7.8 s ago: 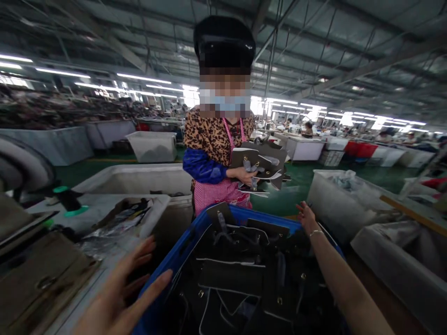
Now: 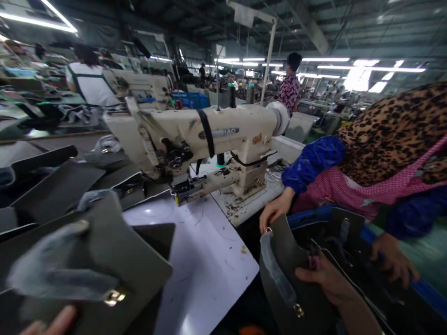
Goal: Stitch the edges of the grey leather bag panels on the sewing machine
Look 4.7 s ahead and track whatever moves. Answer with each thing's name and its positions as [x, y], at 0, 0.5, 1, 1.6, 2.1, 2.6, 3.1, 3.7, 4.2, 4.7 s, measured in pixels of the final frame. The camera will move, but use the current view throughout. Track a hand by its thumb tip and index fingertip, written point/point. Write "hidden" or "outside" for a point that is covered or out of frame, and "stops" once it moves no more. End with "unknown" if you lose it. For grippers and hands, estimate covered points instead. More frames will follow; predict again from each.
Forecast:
grey leather panel with wrapped handle: [286, 274] [127, 296] [90, 307] [73, 311] [73, 311] [73, 311] hidden hidden hidden hidden
grey leather panel with wrapped handle: hidden hidden [250, 231] [210, 250] [93, 256] [91, 265] stops
pink thread snips: [314, 257] [177, 252] [153, 283] [237, 257] [233, 247] [227, 234] [184, 198] [194, 209] [175, 193] [179, 213]
right hand: [297, 269]/[293, 252] [146, 275]/[157, 268] [130, 306]/[137, 302] [220, 256]/[221, 261] [212, 248]/[215, 255] [204, 235]/[207, 237] [155, 193]/[156, 204] [168, 207]/[175, 207] [145, 187]/[142, 187] [148, 218]/[152, 225]

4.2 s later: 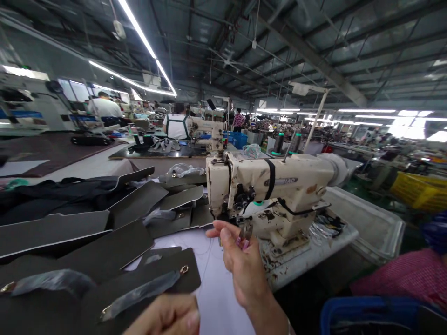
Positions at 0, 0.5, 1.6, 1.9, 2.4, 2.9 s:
pink thread snips: [244, 239] [235, 260] [225, 259] [247, 224] [248, 236] [231, 255]
right hand: [223, 228]/[215, 225] [213, 260]/[209, 266] [198, 262]/[204, 265] [231, 211]/[230, 216] [228, 224]/[233, 235] [214, 253]/[219, 270]

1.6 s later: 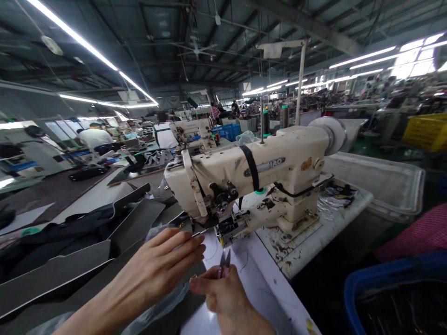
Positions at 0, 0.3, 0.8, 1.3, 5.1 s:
pink thread snips: [224, 265] [240, 223] [245, 235] [233, 257] [259, 260]
left hand: [189, 255]/[203, 250] [193, 217]/[195, 219] [193, 227]/[199, 221] [211, 263]/[225, 254] unknown
right hand: [192, 278]/[201, 278] [218, 213]/[220, 218] [220, 227]/[230, 236] [212, 260]/[224, 275] [246, 277]/[249, 261]

